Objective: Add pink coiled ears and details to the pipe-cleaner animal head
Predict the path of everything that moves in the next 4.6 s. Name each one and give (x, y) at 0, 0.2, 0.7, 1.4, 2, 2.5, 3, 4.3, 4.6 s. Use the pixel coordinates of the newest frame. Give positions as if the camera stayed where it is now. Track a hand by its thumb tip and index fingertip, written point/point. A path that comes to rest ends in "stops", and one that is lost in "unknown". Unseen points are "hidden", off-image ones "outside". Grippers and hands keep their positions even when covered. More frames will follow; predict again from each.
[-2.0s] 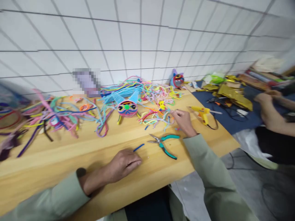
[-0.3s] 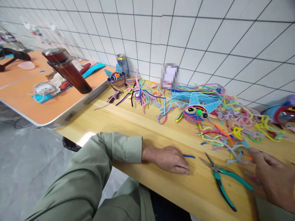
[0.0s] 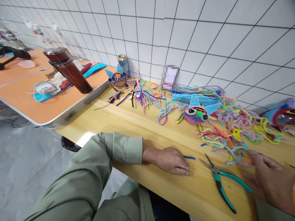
left hand: (188, 177)/(184, 175) (188, 177)/(184, 176) (188, 176)/(183, 175) (189, 175)/(181, 175) (186, 129)/(180, 110) (195, 126)/(187, 98) (197, 125)/(188, 105) (198, 125)/(190, 102) (185, 130)/(183, 128)

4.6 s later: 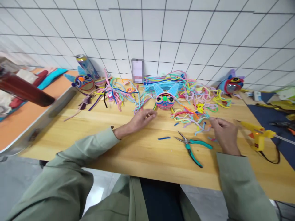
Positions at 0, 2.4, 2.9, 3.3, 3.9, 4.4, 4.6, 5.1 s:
left hand: (156, 116)/(156, 115) (158, 108)/(152, 93) (168, 156)/(158, 159) (167, 161)/(158, 163) stops
right hand: (209, 117)/(212, 128) (215, 116)/(215, 127) (216, 117)/(212, 124) (215, 113)/(214, 121) (198, 103)/(194, 105) (202, 109)/(198, 109) (199, 102)/(199, 104) (203, 98)/(202, 101)

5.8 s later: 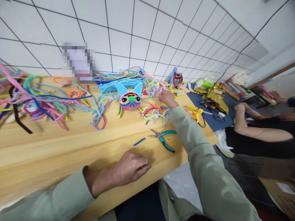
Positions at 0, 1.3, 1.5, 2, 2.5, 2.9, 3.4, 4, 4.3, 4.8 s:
pink pipe cleaner: (158, 93) (157, 136) (155, 151) (142, 141) (135, 134) (135, 133) (135, 133) (135, 131) (136, 146) (135, 130)
left hand: (148, 164)/(141, 171) (142, 153)/(141, 156) (144, 153)/(144, 155) (140, 142)/(137, 147) (134, 136)/(132, 138) (135, 137)/(135, 139) (136, 135)/(133, 137) (132, 129)/(130, 132) (127, 121)/(126, 125) (131, 127)/(129, 130)
right hand: (158, 93)/(160, 97) (169, 132)/(163, 134) (165, 148)/(159, 152) (145, 140)/(144, 141) (138, 130)/(136, 135) (138, 133)/(136, 138) (137, 131)/(137, 134) (134, 130)/(136, 133) (131, 133)/(134, 135) (139, 129)/(139, 133)

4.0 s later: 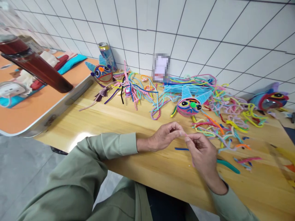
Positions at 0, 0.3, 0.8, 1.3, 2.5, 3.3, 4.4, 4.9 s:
pink pipe cleaner: (186, 136) (182, 151) (186, 135) (183, 136) (185, 135) (187, 149) (185, 134) (185, 143)
left hand: (187, 133)/(181, 135) (187, 124)/(181, 127) (186, 131)/(180, 133) (181, 134)/(178, 136) (185, 131)/(180, 133) (182, 136)/(179, 137) (186, 134)/(180, 134) (190, 131)/(181, 132)

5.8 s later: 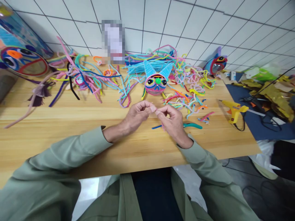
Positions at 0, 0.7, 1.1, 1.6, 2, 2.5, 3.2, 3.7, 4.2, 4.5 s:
pink pipe cleaner: (156, 110) (160, 108) (159, 96) (157, 86) (165, 100) (159, 93) (162, 100) (161, 88) (160, 89) (159, 101)
left hand: (159, 107)/(153, 111) (161, 108)/(156, 110) (158, 96)/(153, 101) (162, 79)/(157, 88) (162, 78)/(157, 87) (155, 91)/(155, 94) (161, 84)/(156, 90) (162, 83)/(159, 89) (162, 86)/(156, 92) (162, 84)/(156, 90)
right hand: (157, 111)/(158, 116) (160, 108)/(162, 112) (161, 97)/(162, 101) (160, 86)/(160, 93) (159, 88)/(163, 95) (160, 93)/(160, 99) (158, 89)/(161, 96) (161, 87)/(164, 94) (161, 88)/(162, 93) (158, 90)/(160, 96)

